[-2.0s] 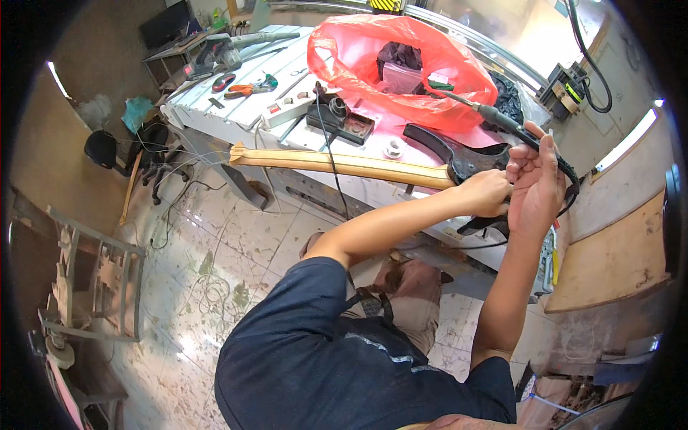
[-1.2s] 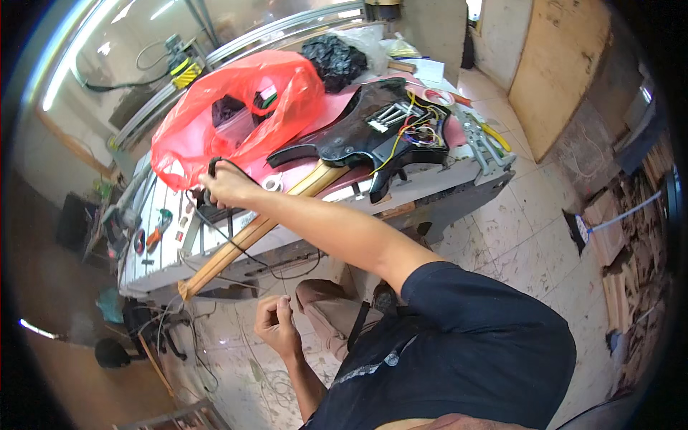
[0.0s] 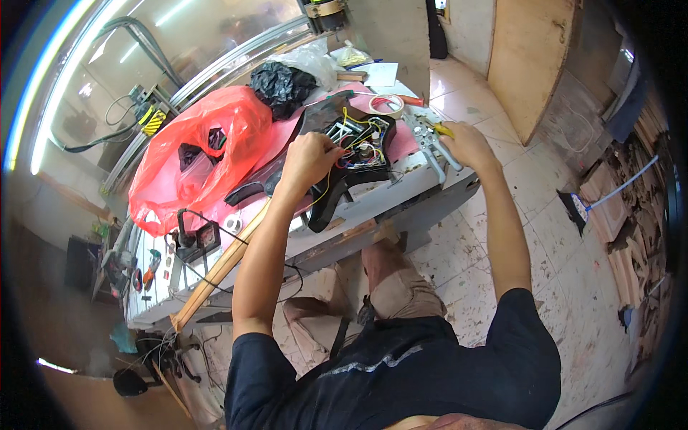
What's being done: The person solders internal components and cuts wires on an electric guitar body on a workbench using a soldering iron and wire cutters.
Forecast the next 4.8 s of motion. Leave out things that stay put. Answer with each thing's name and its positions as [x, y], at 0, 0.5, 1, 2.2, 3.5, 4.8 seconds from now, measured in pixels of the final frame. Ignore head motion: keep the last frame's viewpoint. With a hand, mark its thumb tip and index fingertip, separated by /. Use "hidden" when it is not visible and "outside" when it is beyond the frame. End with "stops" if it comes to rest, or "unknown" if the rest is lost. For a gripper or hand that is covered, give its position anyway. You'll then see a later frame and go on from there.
green and yellow cutting pliers: [441, 129] [439, 129] [406, 152] [397, 146] [508, 155] [460, 127]
bunch of coloured guitar wires: [353, 146] [359, 140] [359, 138] [357, 131] hidden [360, 145]
left hand: [342, 149]/[333, 152] [352, 126]/[344, 125] [357, 126]/[353, 128] [352, 132]/[345, 131] [410, 116]/[418, 111] [348, 153]/[349, 145]
right hand: [440, 138]/[446, 127] [444, 139]/[453, 132] [407, 156]/[407, 168] [393, 156]/[405, 163] [509, 155]/[492, 160] [454, 134]/[462, 137]

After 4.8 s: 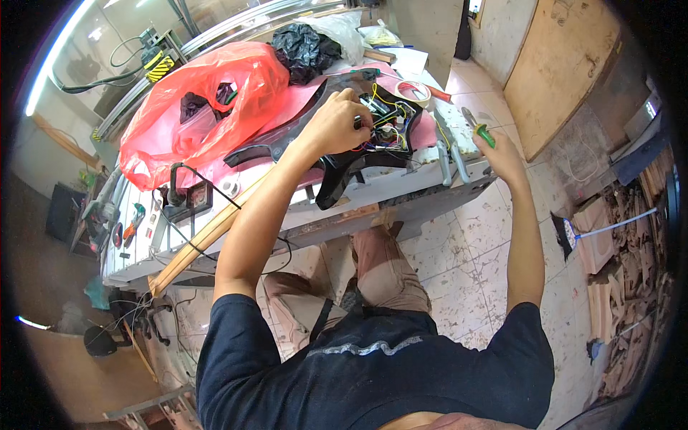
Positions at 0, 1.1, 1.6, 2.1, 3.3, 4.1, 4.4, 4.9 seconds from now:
green and yellow cutting pliers: [480, 131] [448, 129] [422, 126] [415, 120] [443, 121] [426, 116] [419, 117] [420, 116]
bunch of coloured guitar wires: [383, 127] [389, 126] [376, 132] [375, 133] [371, 136] stops
left hand: [366, 132]/[368, 124] [377, 133]/[373, 128] [366, 127]/[367, 120] [368, 123]/[363, 117] [367, 128]/[361, 123] [363, 122]/[355, 120] stops
right hand: [474, 137]/[479, 142] [464, 144]/[460, 126] [439, 132]/[429, 113] [431, 129]/[420, 107] [448, 136]/[434, 120] [425, 130]/[423, 114] [420, 128]/[419, 115] [417, 121]/[416, 113]

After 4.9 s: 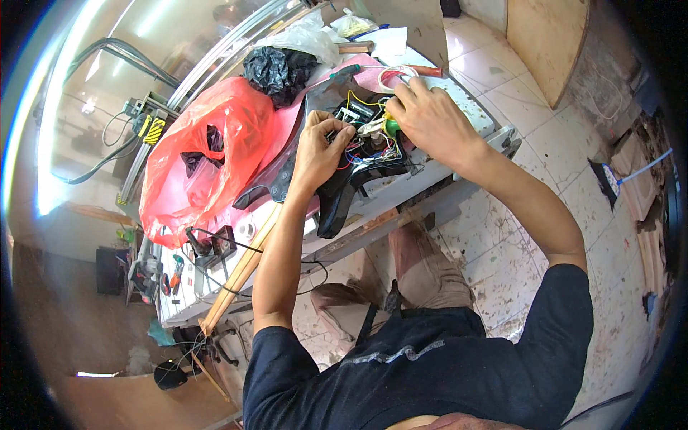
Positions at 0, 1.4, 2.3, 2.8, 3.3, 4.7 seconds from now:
green and yellow cutting pliers: [389, 125] [467, 90] [465, 108] stops
bunch of coloured guitar wires: [362, 141] [371, 135] [375, 132] [377, 129] [373, 132] [366, 135]
left hand: [353, 131]/[346, 131] [355, 140]/[359, 128] [358, 147]/[360, 135] [364, 141]/[364, 124] [364, 141]/[363, 121] [351, 136]/[346, 134]
right hand: [407, 113]/[404, 105] [468, 97]/[475, 89] [460, 122]/[475, 99] [454, 153]/[464, 116] [390, 130]/[390, 122] [385, 123]/[390, 120]

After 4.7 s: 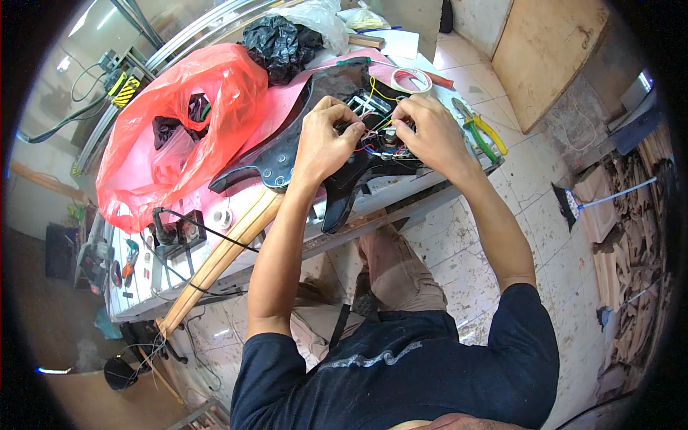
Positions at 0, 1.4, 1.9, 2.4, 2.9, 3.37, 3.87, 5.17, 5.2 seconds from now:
grey wire stripper: [470, 150] [470, 150] [470, 150] [470, 150] [470, 150] [470, 150] [456, 141] [430, 137] [429, 137]
left hand: [361, 128]/[354, 125] [353, 117]/[349, 118] [352, 117]/[347, 119] [356, 123]/[348, 122] [366, 144]/[353, 107] [366, 146]/[373, 137] [367, 143]/[371, 134] stops
right hand: [400, 121]/[403, 119] [399, 121]/[401, 119] [398, 121]/[402, 119] [397, 125]/[400, 121] [392, 125]/[397, 122] [446, 119]/[451, 110] [444, 164]/[461, 133] [464, 139]/[456, 122] [465, 140]/[457, 123]

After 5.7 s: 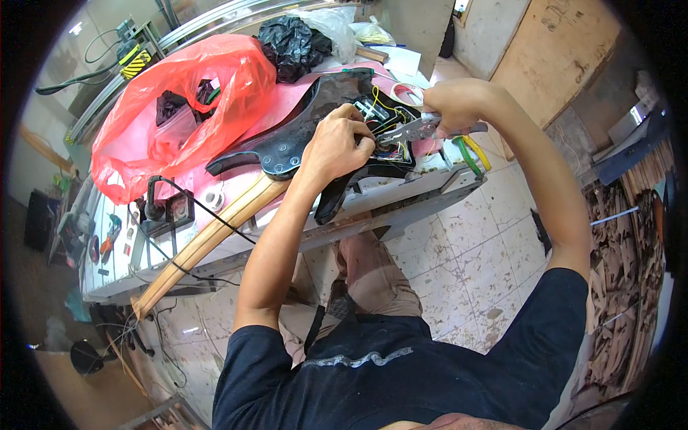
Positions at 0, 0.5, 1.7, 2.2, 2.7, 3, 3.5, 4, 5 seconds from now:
grey wire stripper: [417, 130] [405, 126] [392, 121] [391, 123] [390, 127] [390, 128] [394, 130] stops
right hand: [445, 138]/[444, 129] [439, 123]/[429, 110] [399, 101]/[399, 99] [398, 104]/[390, 97] [399, 111]/[389, 100] [399, 113]/[390, 102] [402, 119]/[397, 107] [402, 115]/[399, 109] [396, 107]/[399, 106]

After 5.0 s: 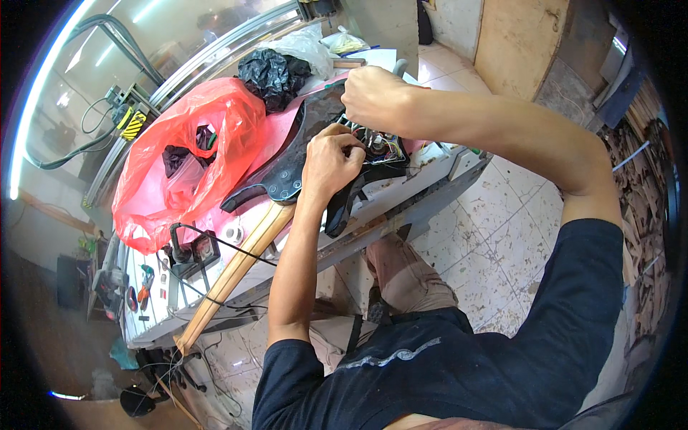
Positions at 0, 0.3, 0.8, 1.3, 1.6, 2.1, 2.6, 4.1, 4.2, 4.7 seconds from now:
grey wire stripper: [375, 137] [374, 135] [375, 134] [373, 135] [372, 134] [393, 107] [448, 113] hidden hidden hidden
right hand: [377, 110]/[381, 108] [379, 109]/[384, 107] [370, 111]/[378, 110] [369, 114]/[376, 110] [367, 113]/[373, 110] [403, 78]/[407, 71] [455, 119]/[467, 114] [386, 121]/[383, 118] [384, 128]/[380, 125] [389, 129]/[392, 124]

